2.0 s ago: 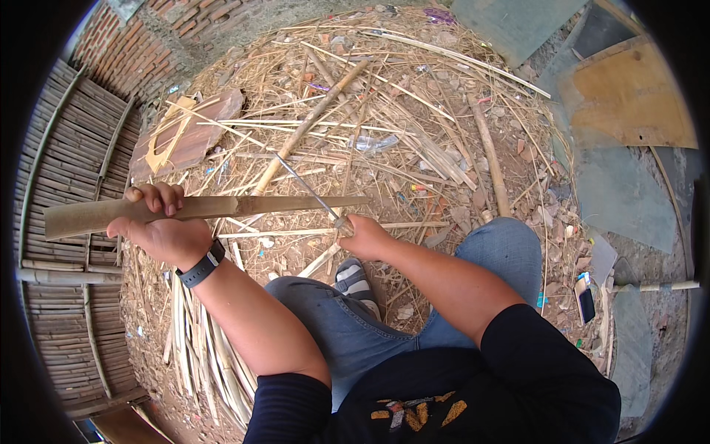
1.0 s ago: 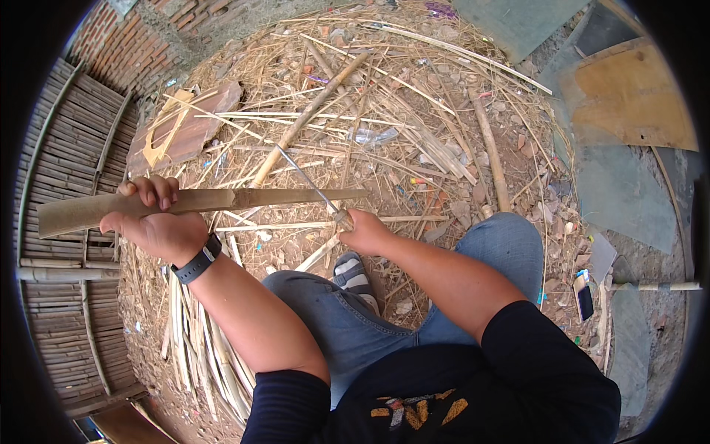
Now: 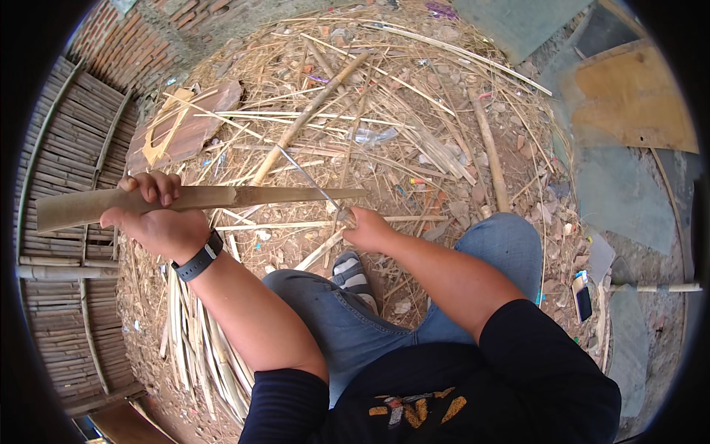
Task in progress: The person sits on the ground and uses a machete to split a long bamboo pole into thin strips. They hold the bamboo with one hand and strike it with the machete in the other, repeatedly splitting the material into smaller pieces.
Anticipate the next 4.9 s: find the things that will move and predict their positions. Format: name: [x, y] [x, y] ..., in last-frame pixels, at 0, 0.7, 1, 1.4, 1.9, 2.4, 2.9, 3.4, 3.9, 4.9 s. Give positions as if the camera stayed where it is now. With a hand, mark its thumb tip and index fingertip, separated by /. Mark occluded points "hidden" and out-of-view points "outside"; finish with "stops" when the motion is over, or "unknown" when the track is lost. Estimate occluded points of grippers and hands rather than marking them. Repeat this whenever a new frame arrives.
machete with wooden handle: [311, 180] [311, 180] [310, 180] [308, 183] [309, 183] [308, 183] [308, 186] [309, 185] [307, 183] [289, 188]
left hand: [97, 230]/[134, 182] [97, 229]/[133, 183] [96, 229]/[133, 183] [96, 230]/[133, 183] [95, 227]/[131, 185] [93, 226]/[130, 184] [93, 226]/[129, 185] [96, 212]/[127, 185] [99, 203]/[127, 186] [101, 198]/[129, 187]

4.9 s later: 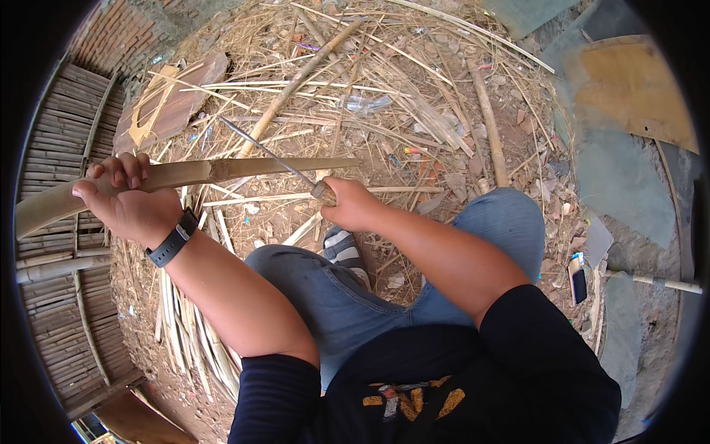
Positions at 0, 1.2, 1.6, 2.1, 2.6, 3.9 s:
flat split bamboo slat: [209, 171] [209, 172] [213, 169] [211, 168] [225, 170] [195, 159]
machete with wooden handle: [277, 159] [301, 153] [313, 154] [287, 153] [292, 150] [238, 136]
left hand: [73, 188]/[102, 171] [78, 187]/[104, 172] [78, 181]/[105, 169] [77, 174]/[104, 165] [76, 229]/[112, 188] [52, 313]/[67, 285]
right hand: [326, 211]/[329, 194] [332, 208]/[336, 194] [334, 208]/[338, 194] [329, 209]/[331, 193] [327, 208]/[329, 194] [321, 183]/[323, 160]

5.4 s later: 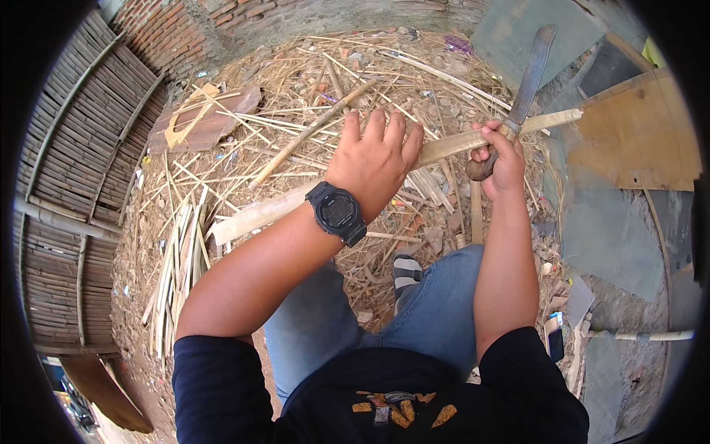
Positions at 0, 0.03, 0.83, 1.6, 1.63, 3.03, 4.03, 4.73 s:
flat split bamboo slat: [419, 155] [418, 154] [319, 150] [304, 127] [302, 126] [351, 150] [327, 112] [341, 126]
machete with wooden handle: [524, 98] [523, 97] [454, 69] [288, 144] [292, 135] [466, 81] [289, 154] [289, 158]
left hand: [401, 152]/[414, 123] [397, 153]/[411, 124] [283, 178]/[274, 174] [263, 176]/[255, 170] [260, 177]/[251, 171] [314, 189]/[294, 186] [274, 179]/[259, 177] [293, 177]/[279, 178]
right hand: [486, 130]/[491, 124] [486, 130]/[490, 124] [427, 129]/[438, 120] [351, 161]/[363, 149] [351, 159]/[365, 146] [429, 109]/[427, 109] [363, 176]/[363, 160] [359, 180]/[359, 165]

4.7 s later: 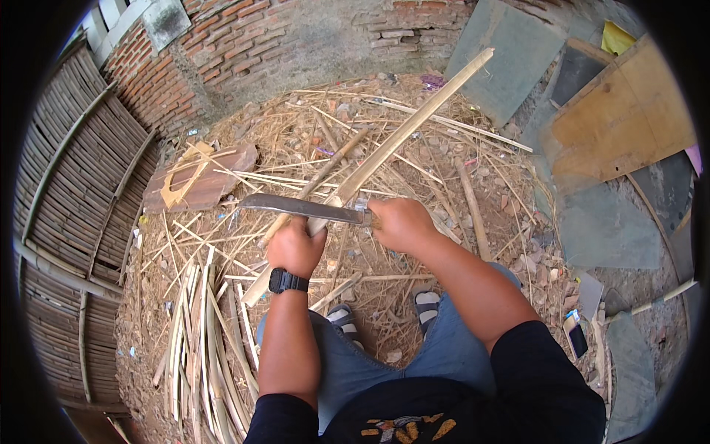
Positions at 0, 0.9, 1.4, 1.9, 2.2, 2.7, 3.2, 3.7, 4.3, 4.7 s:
flat split bamboo slat: [361, 175] [367, 174] [370, 167] [368, 166] [357, 154] [356, 158] [359, 176] [363, 178] [357, 172] [368, 181]
machete with wooden handle: [314, 210] [342, 182] [350, 176] [340, 183] [467, 100] [427, 107] [388, 132] [387, 140] [397, 134] [403, 125]
left hand: [320, 229]/[305, 230] [318, 234]/[306, 234] [303, 237]/[290, 237] [302, 242]/[289, 243] [296, 238]/[283, 242] [302, 237]/[287, 242] [301, 241]/[289, 240] [301, 242]/[289, 238] [299, 237]/[285, 238] [307, 236]/[296, 235]
right hand: [384, 225]/[382, 210] [398, 208]/[404, 191] [406, 200]/[414, 190] [407, 200]/[412, 189] [454, 156]/[460, 158] [438, 164]/[446, 160] [425, 181]/[431, 172] [425, 182]/[431, 173] [431, 180]/[437, 172] [401, 190]/[407, 188]

